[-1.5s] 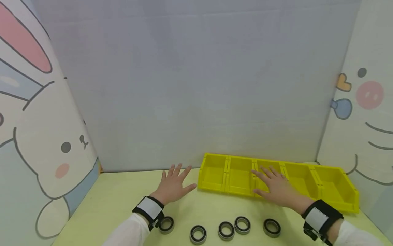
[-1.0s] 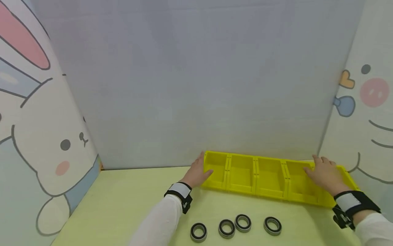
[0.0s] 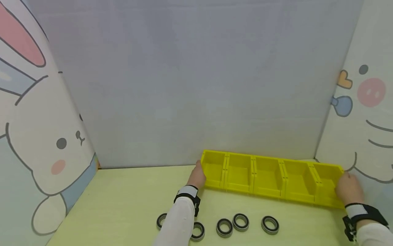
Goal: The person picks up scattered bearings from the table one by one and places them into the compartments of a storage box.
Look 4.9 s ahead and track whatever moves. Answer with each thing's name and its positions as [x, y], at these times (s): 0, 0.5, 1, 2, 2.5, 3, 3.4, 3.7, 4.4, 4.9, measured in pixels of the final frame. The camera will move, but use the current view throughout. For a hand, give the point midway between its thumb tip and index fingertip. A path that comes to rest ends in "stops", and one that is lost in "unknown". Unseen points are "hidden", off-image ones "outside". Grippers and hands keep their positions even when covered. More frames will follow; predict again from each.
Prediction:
yellow five-compartment storage box: [270, 178] [270, 178] [259, 178] [236, 183] [224, 186] [218, 190] stops
right hand: [323, 175] [324, 173] [314, 172] [289, 170] [280, 170] [275, 170] [274, 171] [263, 177] [237, 221] [248, 217]

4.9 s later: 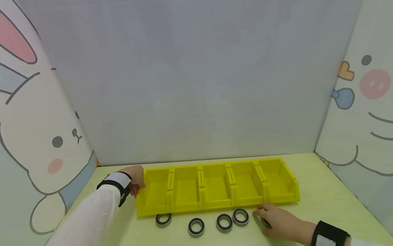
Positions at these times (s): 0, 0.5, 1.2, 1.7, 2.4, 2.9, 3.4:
black and silver ring bearing: [267, 221] [269, 221] [273, 185] [270, 173] [271, 180] [272, 180] [273, 184]
right hand: [246, 213] [250, 212] [255, 182] [255, 171] [255, 175] [254, 174] [244, 158]

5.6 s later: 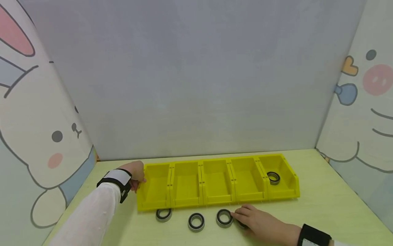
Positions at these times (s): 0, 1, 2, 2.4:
black and silver ring bearing: [241, 223] [248, 185] [243, 179] [242, 180]
right hand: [227, 213] [233, 181] [232, 175] [232, 177]

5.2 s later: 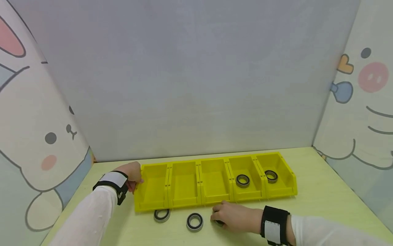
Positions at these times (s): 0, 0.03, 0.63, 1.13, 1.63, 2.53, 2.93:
black and silver ring bearing: [219, 220] [219, 220] [216, 195] [213, 178] [211, 181] hidden hidden
right hand: [210, 213] [210, 213] [206, 190] [203, 175] [202, 175] [201, 171] [187, 169]

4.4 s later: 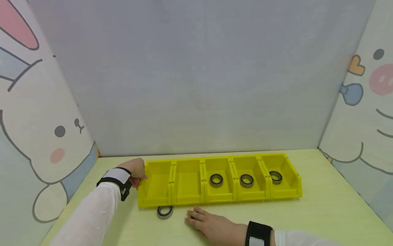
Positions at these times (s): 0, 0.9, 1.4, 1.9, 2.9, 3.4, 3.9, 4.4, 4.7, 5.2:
black and silver ring bearing: [194, 221] [196, 214] [187, 180] [184, 182] hidden hidden [186, 184] stops
right hand: [187, 215] [188, 207] [181, 176] [182, 178] [179, 177] [165, 187] [155, 223] [159, 226] [160, 223] [159, 220]

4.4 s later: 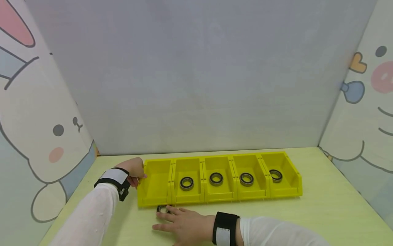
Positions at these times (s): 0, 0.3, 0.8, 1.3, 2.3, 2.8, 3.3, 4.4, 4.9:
black and silver ring bearing: [164, 210] [164, 210] [164, 209] [167, 211] hidden hidden [173, 223] [159, 201] [153, 184]
right hand: [159, 226] [160, 222] [159, 219] [161, 224] [161, 209] [164, 215] [164, 224] [156, 197] [153, 179]

